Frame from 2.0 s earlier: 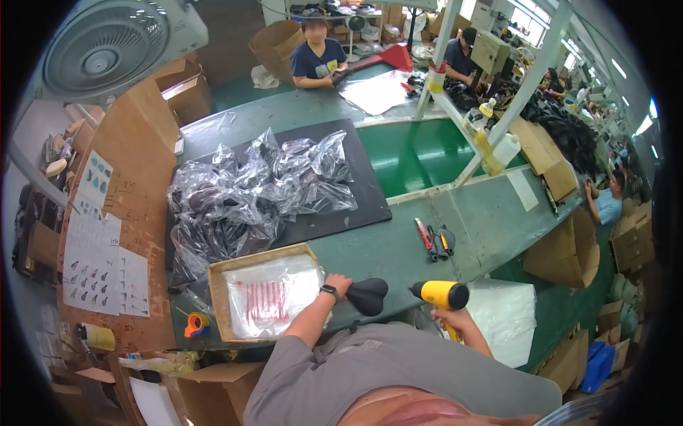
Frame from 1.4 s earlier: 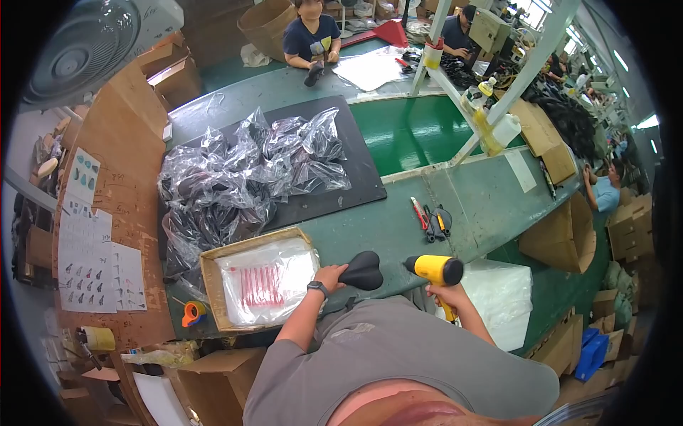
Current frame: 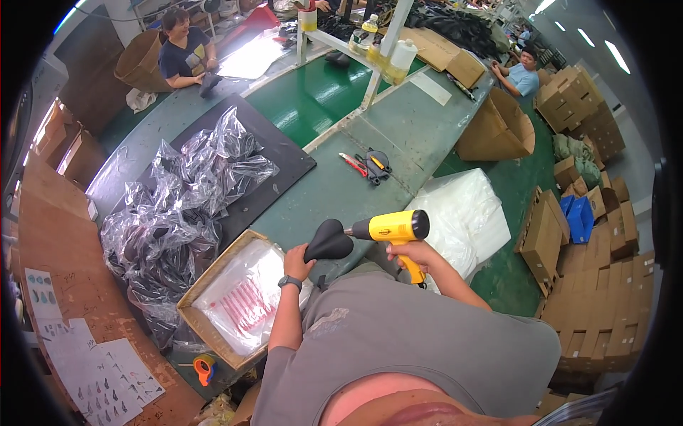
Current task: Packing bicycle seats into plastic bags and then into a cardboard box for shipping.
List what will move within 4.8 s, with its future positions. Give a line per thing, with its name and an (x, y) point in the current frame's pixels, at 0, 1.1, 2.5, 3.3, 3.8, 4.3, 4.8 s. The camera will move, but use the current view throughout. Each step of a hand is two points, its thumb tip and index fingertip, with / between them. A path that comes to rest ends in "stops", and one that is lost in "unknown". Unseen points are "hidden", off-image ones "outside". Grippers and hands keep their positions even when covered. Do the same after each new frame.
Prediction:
yellow and black heat gun: (393, 227) (392, 219) (380, 231) (378, 236) (382, 233) (390, 230) (370, 231)
left hand: (315, 260)/(307, 244) (315, 257)/(307, 241) (313, 259)/(306, 242) (311, 259)/(303, 239) (312, 258)/(302, 238) (305, 261)/(298, 244) (302, 264)/(292, 244)
right hand: (388, 250)/(389, 246) (389, 245)/(389, 238) (380, 254)/(383, 250) (377, 258)/(381, 255) (380, 254)/(384, 251) (387, 253)/(389, 249) (369, 256)/(371, 252)

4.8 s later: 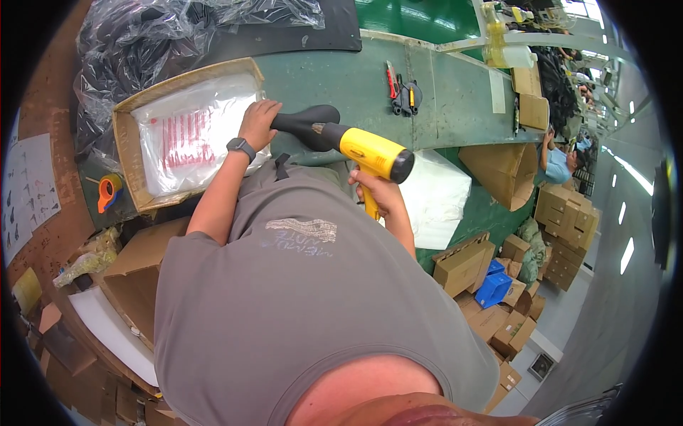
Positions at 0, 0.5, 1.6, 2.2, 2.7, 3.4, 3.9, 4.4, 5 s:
yellow and black heat gun: (371, 152) (377, 160) (376, 158) (378, 159) (377, 162) (375, 162) (385, 171) (366, 152) (381, 159)
right hand: (352, 174)/(356, 172) (358, 179)/(361, 178) (357, 177)/(361, 176) (360, 178)/(363, 177) (360, 180)/(363, 179) (359, 180)/(362, 179) (367, 187)/(371, 185) (350, 175)/(353, 169) (365, 180)/(365, 177)

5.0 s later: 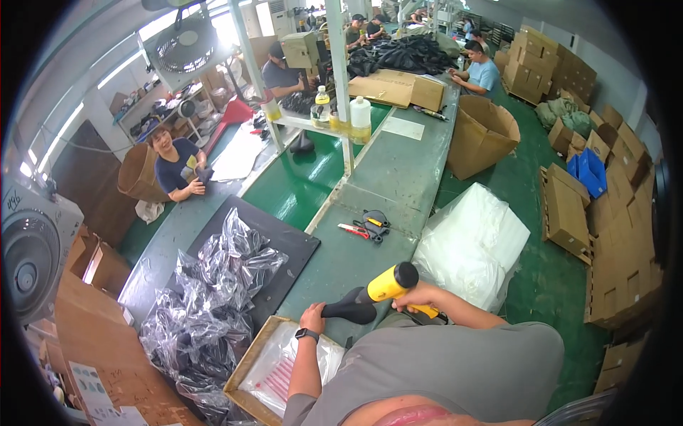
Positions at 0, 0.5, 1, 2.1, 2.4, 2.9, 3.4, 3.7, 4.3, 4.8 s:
yellow and black heat gun: (387, 284) (389, 287) (380, 294) (380, 294) (378, 296) (379, 305) (374, 301) (378, 295) (384, 296) (387, 296)
left hand: (323, 317)/(323, 302) (322, 298)/(316, 293) (319, 294)/(310, 289) (310, 287)/(309, 289) (308, 291)/(306, 293) (307, 294)/(305, 295) (308, 292)/(306, 293) (310, 290)/(308, 291) (309, 289)/(307, 290) (312, 295)/(307, 295)
right hand: (393, 304)/(394, 301) (393, 307)/(395, 303) (386, 313)/(388, 308) (385, 312)/(388, 306) (386, 311)/(391, 306) (385, 319)/(389, 312) (382, 315)/(383, 305) (384, 313)/(386, 305) (389, 316)/(393, 308) (391, 313)/(396, 309)

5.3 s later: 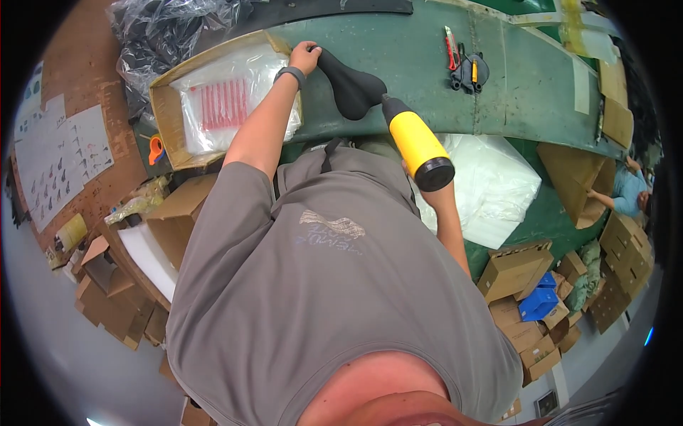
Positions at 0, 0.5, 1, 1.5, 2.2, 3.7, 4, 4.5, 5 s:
yellow and black heat gun: (417, 146) (441, 148) (425, 128) (431, 139) (426, 134) (439, 121) (436, 126) (441, 135) (429, 123)
left hand: (320, 48)/(315, 44) (308, 57)/(301, 51) (311, 61)/(304, 56) (309, 66)/(302, 63) (310, 66)/(307, 61) (297, 66)/(301, 70) (300, 70)/(301, 68) (299, 72)/(297, 70) (296, 76)/(297, 74)
right hand: (404, 165)/(412, 161) (432, 170)/(436, 159) (414, 155)/(420, 143) (415, 163)/(426, 150) (406, 155)/(415, 148) (416, 145)/(422, 134) (419, 148)/(426, 137) (422, 155)/(428, 149) (412, 146)/(418, 134)

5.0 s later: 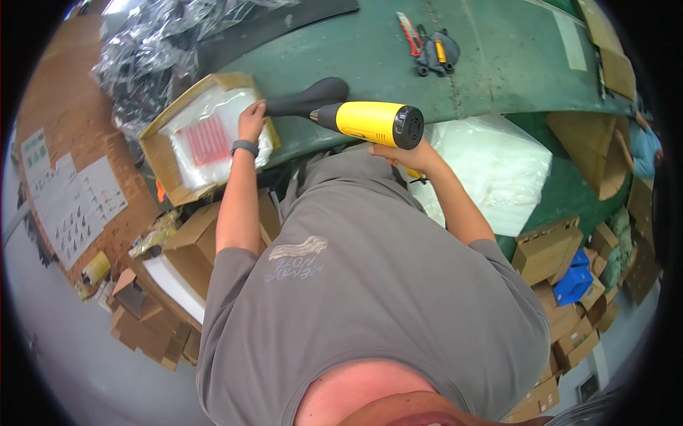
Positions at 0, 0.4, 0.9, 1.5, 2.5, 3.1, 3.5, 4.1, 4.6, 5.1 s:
black bicycle seat: (311, 101) (320, 103) (336, 97) (298, 78) (68, 170) hidden hidden hidden hidden (50, 95)
yellow and black heat gun: (374, 122) (483, 111) (501, 79) (495, 74) stops
left hand: (262, 103)/(265, 100) (278, 113)/(274, 110) (323, 131)/(310, 116) (286, 164)/(272, 118) (179, 178)/(169, 168) (184, 160)/(164, 151) (175, 157)/(162, 151) (174, 155)/(166, 153) (177, 142)/(171, 145) (174, 160)/(164, 153)
right hand: (370, 150)/(378, 135) (463, 114)/(457, 112) (492, 74)/(485, 86) (302, 167)/(288, 118) (87, 175)/(57, 175) unknown

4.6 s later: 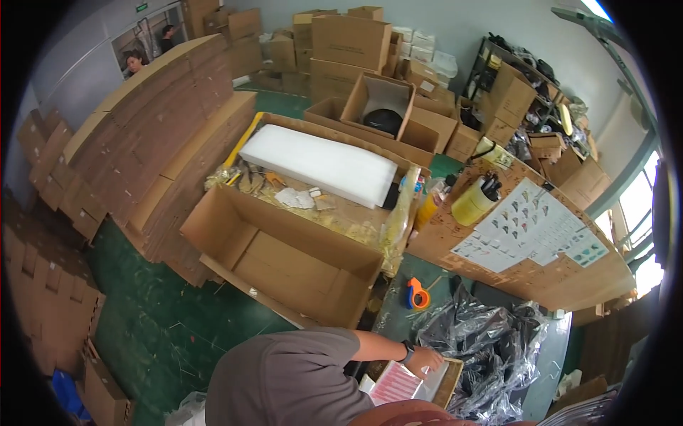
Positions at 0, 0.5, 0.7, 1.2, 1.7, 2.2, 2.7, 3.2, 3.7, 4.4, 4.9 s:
left hand: (424, 379)/(428, 370) (418, 375)/(431, 369) (417, 370)/(429, 364) (418, 370)/(429, 365) (430, 404)/(442, 404) (400, 425)/(420, 421) (397, 421)/(425, 411) (393, 422)/(412, 411) outside outside outside
right hand: (590, 334)/(583, 324) outside outside outside outside outside outside outside outside outside outside

